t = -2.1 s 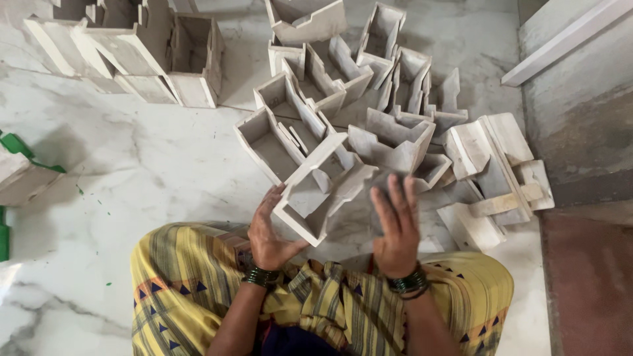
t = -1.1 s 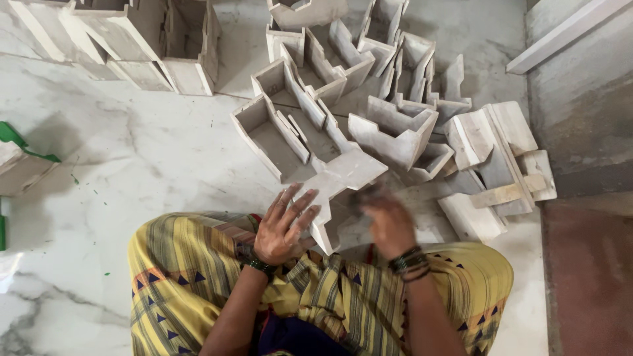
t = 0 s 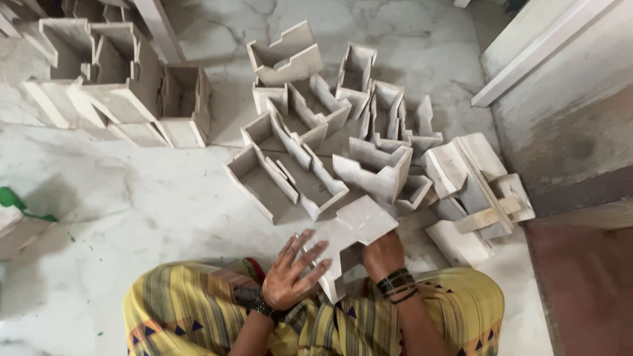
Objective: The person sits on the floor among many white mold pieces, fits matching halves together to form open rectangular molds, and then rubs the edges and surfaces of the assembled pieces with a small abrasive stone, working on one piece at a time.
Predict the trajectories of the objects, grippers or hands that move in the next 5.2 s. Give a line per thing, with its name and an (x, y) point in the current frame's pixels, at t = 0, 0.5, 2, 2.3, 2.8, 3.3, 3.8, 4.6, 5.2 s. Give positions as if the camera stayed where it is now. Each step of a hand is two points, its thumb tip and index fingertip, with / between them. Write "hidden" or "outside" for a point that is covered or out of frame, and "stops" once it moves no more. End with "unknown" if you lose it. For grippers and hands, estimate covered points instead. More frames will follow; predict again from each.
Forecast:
white U-shaped mold piece: (347, 238) (336, 229) (326, 218) (330, 219) (302, 209) (326, 224) (319, 221) (334, 231) (327, 232)
small gray abrasive pad: hidden hidden (361, 247) (360, 249) (362, 229) (382, 237) (384, 230) (416, 210) (351, 240)
left hand: (321, 270)/(328, 257) (317, 266)/(320, 255) (306, 258)/(295, 232) (315, 256)/(292, 229) (302, 254)/(262, 229) (301, 259)/(282, 232) (294, 252)/(279, 229) (331, 271)/(297, 227) (309, 266)/(292, 215)
right hand: (366, 242)/(357, 225) (377, 248)/(370, 242) (375, 233)/(358, 226) (371, 235)/(357, 227) (389, 226)/(371, 214) (400, 228)/(384, 224) (405, 233)/(395, 241) (428, 217)/(420, 205) (369, 248)/(348, 232)

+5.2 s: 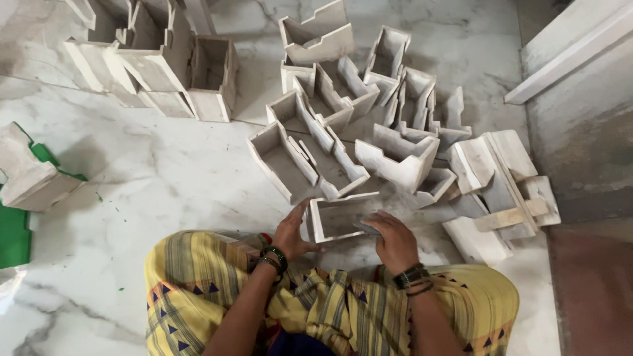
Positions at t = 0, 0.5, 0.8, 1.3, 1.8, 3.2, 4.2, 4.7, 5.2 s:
small gray abrasive pad: (367, 228) (365, 220) (377, 218) (367, 211) (348, 221) (349, 225) (352, 239) (343, 241) (336, 245)
left hand: (322, 250)/(310, 198) (348, 312)/(331, 295) outside/(339, 328) (306, 234)/(308, 227) (331, 260)/(310, 201) (338, 273)/(315, 208) (322, 262)/(315, 206) (318, 262)/(312, 206) (327, 262)/(312, 205)
right hand: (384, 238)/(365, 221) (379, 231)/(363, 216) (387, 227)/(374, 209) (367, 217)/(356, 203) (349, 227)/(342, 211) (355, 232)/(344, 211) (349, 246)/(346, 238) (341, 243)/(341, 235) (333, 247)/(330, 242)

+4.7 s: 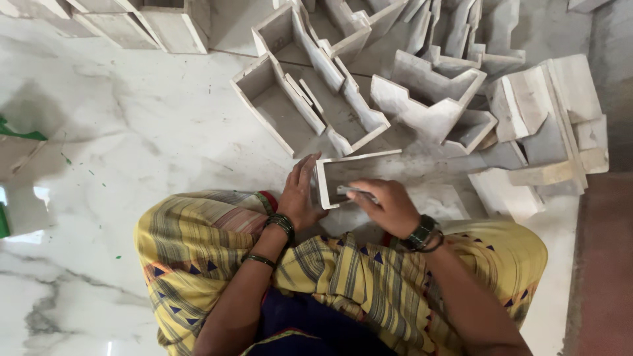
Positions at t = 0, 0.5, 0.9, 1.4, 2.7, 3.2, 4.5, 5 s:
white U-shaped mold piece: (354, 180) (353, 180) (349, 174) (348, 173) (358, 181) (368, 185) (360, 177) (357, 180)
small gray abrasive pad: (354, 193) (347, 200) (343, 183) (352, 180) (342, 176) (397, 155) (364, 175) (395, 163)
left hand: (326, 212)/(318, 153) (336, 213)/(318, 152) (329, 204)/(312, 152) (332, 206)/(312, 144) (334, 197)/(323, 159) (347, 224)/(337, 169) (333, 217)/(318, 150) (331, 217)/(321, 152)
right hand: (352, 196)/(352, 186) (344, 204)/(340, 196) (350, 198)/(340, 182) (354, 188)/(350, 174) (338, 181)/(341, 179) (406, 162)/(396, 143) (355, 195)/(350, 172) (390, 176)/(383, 149)

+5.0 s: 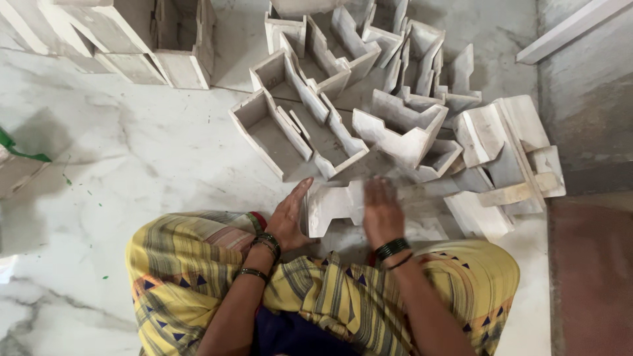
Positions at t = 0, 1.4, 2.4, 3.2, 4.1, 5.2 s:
small gray abrasive pad: (378, 191) (388, 189) (400, 188) (344, 201) (326, 197) (403, 202)
left hand: (318, 242)/(309, 180) (324, 219)/(296, 174) (320, 231)/(283, 170) (325, 240)/(300, 175) (327, 248)/(310, 183) (325, 244)/(312, 185)
right hand: (374, 204)/(366, 178) (393, 186)/(392, 174) (406, 203)/(402, 175) (347, 214)/(332, 195) (335, 216)/(312, 193) (423, 206)/(404, 193)

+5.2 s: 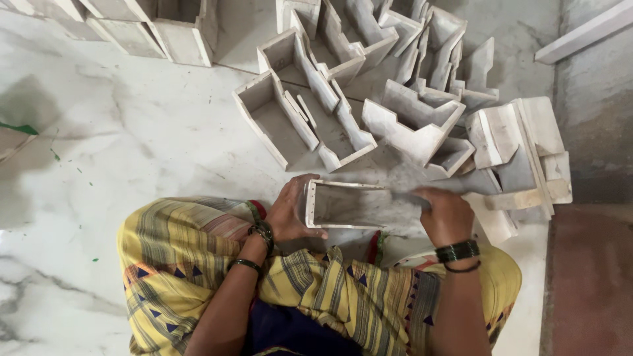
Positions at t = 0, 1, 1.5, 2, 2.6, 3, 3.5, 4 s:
small gray abrasive pad: (408, 200) (358, 194) (374, 195) (366, 201) (358, 200) (330, 198) (324, 193) (339, 223)
left hand: (326, 237)/(315, 176) (323, 238)/(317, 178) (324, 239)/(316, 177) (322, 240)/(315, 179) (320, 241)/(314, 174) (320, 239)/(312, 173) (318, 241)/(314, 172) (314, 221)/(315, 180)
right hand: (428, 206)/(410, 191) (363, 198)/(373, 198) (380, 197)/(391, 197) (373, 203)/(380, 200) (376, 206)/(373, 199) (345, 203)/(343, 194) (335, 202)/(334, 192) (357, 225)/(345, 215)

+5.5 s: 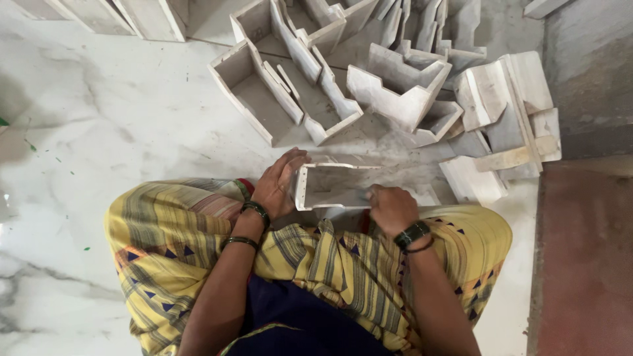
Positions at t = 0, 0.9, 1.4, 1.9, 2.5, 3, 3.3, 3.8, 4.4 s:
white U-shaped mold piece: (334, 186) (329, 152) (308, 130) (276, 119) (270, 120) (246, 129) (232, 128) (242, 119) (167, 102)
small gray abrasive pad: (358, 198) (392, 159) (387, 150) (304, 181) (304, 163) (290, 194) (301, 192) (283, 198) (304, 153)
left hand: (304, 190)/(306, 158) (317, 198)/(283, 135) (280, 170)/(277, 138) (241, 158)/(266, 138) (229, 160)/(266, 141) (216, 173)/(252, 143) (207, 170)/(248, 142) (219, 161)/(254, 138) (121, 124)/(151, 133)
right hand: (375, 199)/(368, 196) (406, 163)/(397, 152) (388, 164)/(391, 133) (320, 200)/(305, 187) (322, 181)/(305, 166) (310, 214)/(293, 203) (324, 211)/(309, 197) (309, 217)/(285, 207) (329, 167)/(319, 150)

